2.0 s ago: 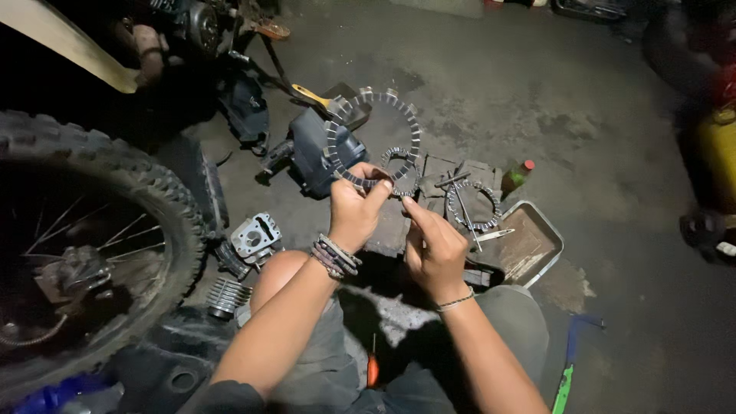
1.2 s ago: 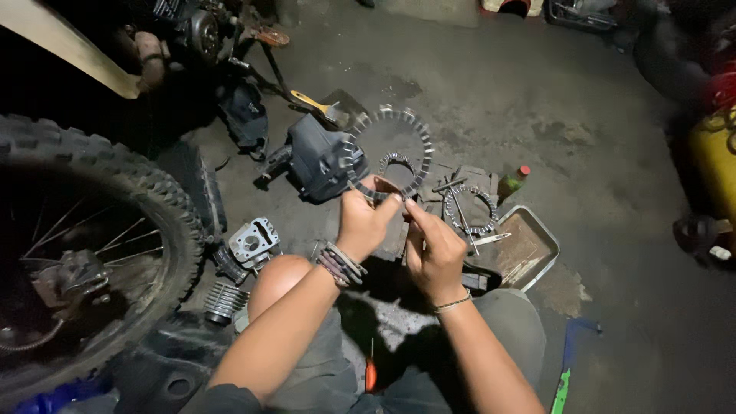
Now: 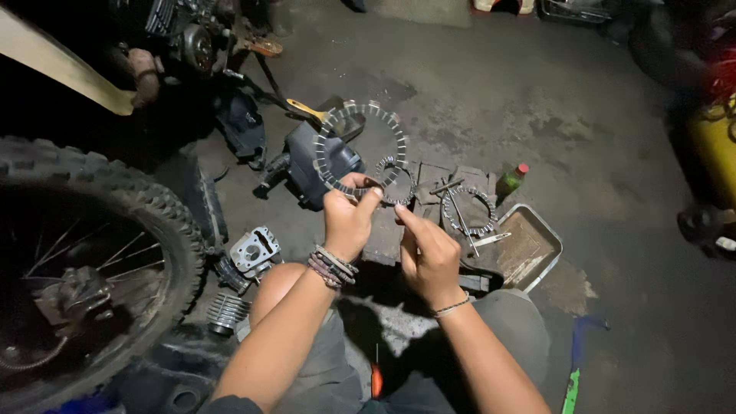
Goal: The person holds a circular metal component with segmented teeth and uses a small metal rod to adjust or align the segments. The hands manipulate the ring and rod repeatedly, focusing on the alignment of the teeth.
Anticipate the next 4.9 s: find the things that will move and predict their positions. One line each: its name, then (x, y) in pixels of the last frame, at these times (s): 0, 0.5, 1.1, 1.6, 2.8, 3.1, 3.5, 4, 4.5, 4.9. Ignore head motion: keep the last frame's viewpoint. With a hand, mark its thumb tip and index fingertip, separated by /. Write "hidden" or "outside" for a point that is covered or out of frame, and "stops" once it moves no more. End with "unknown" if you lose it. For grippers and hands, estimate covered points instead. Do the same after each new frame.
toothed clutch friction plate ring: (361, 149) (372, 156) (362, 152) (355, 149) (339, 142) (344, 140) (350, 142) (360, 146) (359, 145) (354, 143)
thin dark metal blade: (385, 195) (385, 195) (384, 197) (383, 196) (390, 198) (417, 183) (403, 185) (388, 197) stops
left hand: (377, 189)/(376, 188) (387, 197)/(387, 196) (379, 192)/(378, 191) (376, 190)/(375, 189) (363, 181)/(363, 180) (362, 177)/(366, 175) (366, 177)/(371, 176) (379, 188)/(377, 183) (377, 185)/(376, 182) (373, 182)/(374, 180)
right hand: (410, 227)/(395, 207) (411, 225)/(395, 205) (410, 226)/(393, 207) (408, 228)/(393, 208) (413, 230)/(400, 209) (428, 224)/(425, 201) (421, 225)/(413, 206) (409, 228)/(396, 209) stops

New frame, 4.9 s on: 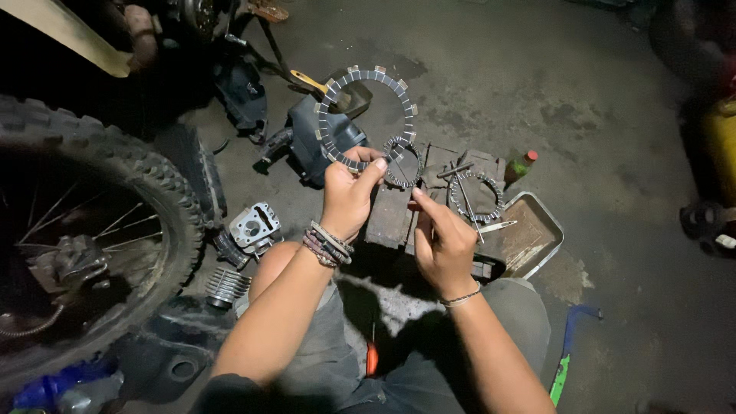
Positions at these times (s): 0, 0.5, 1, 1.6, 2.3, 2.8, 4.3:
toothed clutch friction plate ring: (366, 120) (379, 128) (375, 126) (350, 114) (357, 112) (369, 118) (372, 126)
thin dark metal blade: (404, 176) (400, 179) (400, 177) (397, 179) (404, 172) (413, 169) (428, 165)
left hand: (385, 162)/(385, 160) (394, 171)/(395, 170) (389, 168)/(389, 170) (373, 155)/(374, 155) (371, 151)/(376, 151) (380, 156)/(385, 155) (382, 157)/(387, 159)
right hand: (423, 215)/(411, 192) (424, 212)/(409, 191) (424, 212)/(408, 192) (422, 215)/(405, 195) (425, 213)/(412, 191) (428, 210)/(420, 187) (436, 206)/(433, 184)

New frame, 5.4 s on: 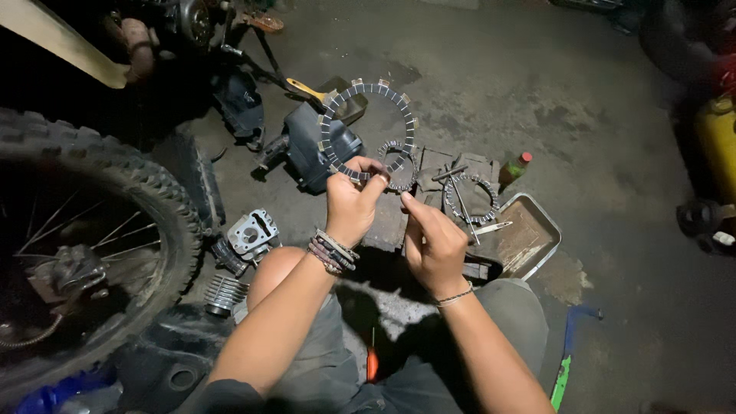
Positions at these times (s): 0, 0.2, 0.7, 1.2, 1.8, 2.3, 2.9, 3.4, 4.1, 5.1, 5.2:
toothed clutch friction plate ring: (368, 131) (368, 132) (370, 133) (364, 131) (360, 130) (370, 108) (373, 113) (363, 100) (369, 105) stops
thin dark metal blade: (391, 183) (391, 181) (393, 182) (389, 183) (386, 182) (390, 148) (391, 147) stops
left hand: (385, 176)/(383, 168) (386, 176)/(385, 172) (389, 176)/(387, 174) (383, 174)/(382, 174) (379, 175)/(377, 173) (389, 145)/(387, 148) (387, 151)/(386, 152) (382, 141)/(380, 140) (388, 146)/(387, 146) stops
right hand: (414, 215)/(400, 197) (414, 215)/(401, 196) (419, 216)/(403, 194) (416, 217)/(401, 197) (411, 216)/(396, 194) (416, 183)/(400, 158) stops

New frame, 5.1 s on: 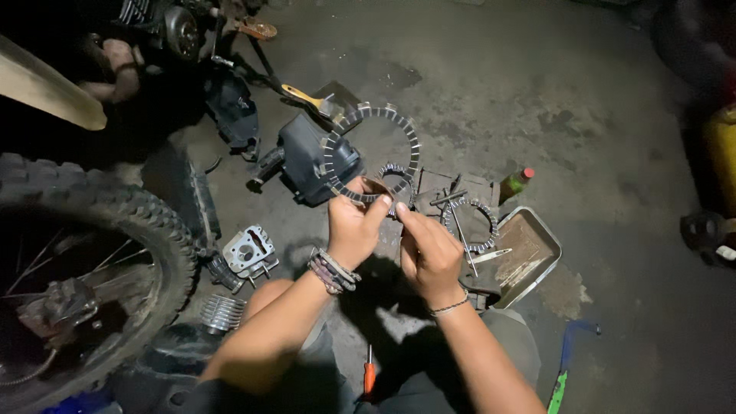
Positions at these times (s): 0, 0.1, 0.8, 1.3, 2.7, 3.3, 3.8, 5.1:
toothed clutch friction plate ring: (371, 154) (369, 151) (351, 142) (369, 155) (359, 138) (365, 146) (363, 143) (354, 143)
left hand: (389, 195)/(387, 195) (384, 191)/(383, 191) (373, 183)/(370, 182) (389, 197)/(388, 195) (372, 181)/(375, 177) (379, 190)/(381, 190) (376, 190)/(380, 191) (371, 188)/(373, 192)

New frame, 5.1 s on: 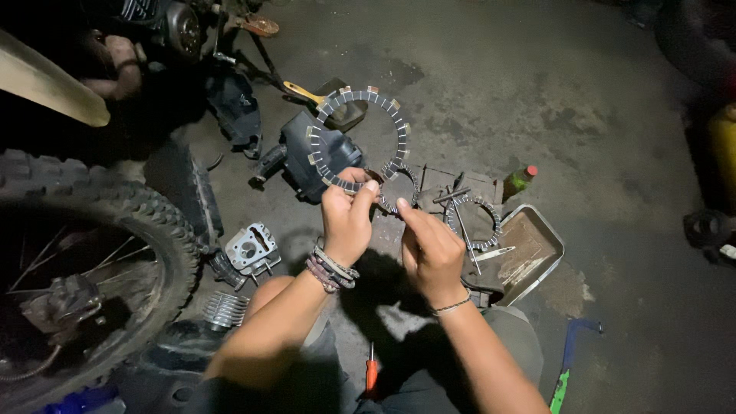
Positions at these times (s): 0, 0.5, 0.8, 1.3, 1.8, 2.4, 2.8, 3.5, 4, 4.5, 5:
toothed clutch friction plate ring: (358, 139) (353, 138) (356, 137) (359, 140) (365, 142) (362, 143) (354, 140) (369, 149) (362, 144) (313, 118) (371, 138)
thin dark metal blade: (386, 189) (384, 188) (385, 188) (386, 186) (386, 187) (383, 186) (383, 187) (388, 188) (385, 188) (397, 188) (413, 185)
left hand: (374, 185)/(376, 189) (369, 181)/(370, 183) (372, 183)/(374, 186) (375, 182)/(377, 185) (377, 190)/(380, 194) (377, 186)/(378, 191) (371, 184)/(374, 189) (384, 191)/(385, 195) (376, 190)/(379, 192) (336, 162)/(341, 158) (376, 174)/(381, 168)
right hand: (414, 224)/(399, 202) (413, 223)/(396, 204) (413, 223)/(397, 205) (411, 222)/(397, 202) (412, 221)/(398, 201) (411, 222)/(396, 203) (410, 225)/(395, 204) (413, 222)/(399, 202) (409, 226)/(396, 206) (421, 232)/(406, 208) (428, 224)/(421, 205)

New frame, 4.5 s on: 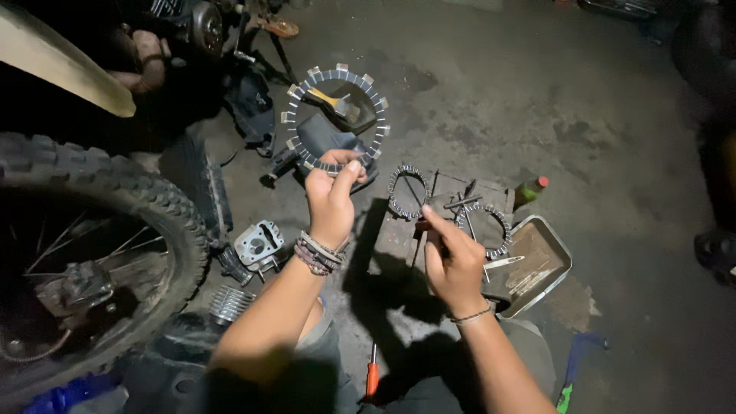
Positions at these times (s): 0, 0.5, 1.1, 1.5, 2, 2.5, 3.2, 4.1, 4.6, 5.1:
toothed clutch friction plate ring: (336, 118) (391, 140) (393, 141) (376, 135) (378, 138) (379, 141) (332, 118) (360, 132) (363, 135) (357, 133)
thin dark metal blade: (414, 191) (431, 188) (429, 176) (410, 181) (408, 187) (405, 190) (402, 197) stops
left hand: (355, 162)/(360, 159) (394, 176)/(399, 171) (400, 183)/(405, 180) (389, 177)/(392, 172) (389, 178)/(390, 175) (391, 185)/(393, 183) (353, 159)/(357, 155) (376, 173)/(381, 169) stops
right hand: (436, 236)/(423, 211) (443, 228)/(438, 209) (446, 226)/(437, 196) (430, 228)/(419, 203) (431, 227)/(416, 204) (430, 228)/(416, 206) (427, 235)/(410, 213) stops

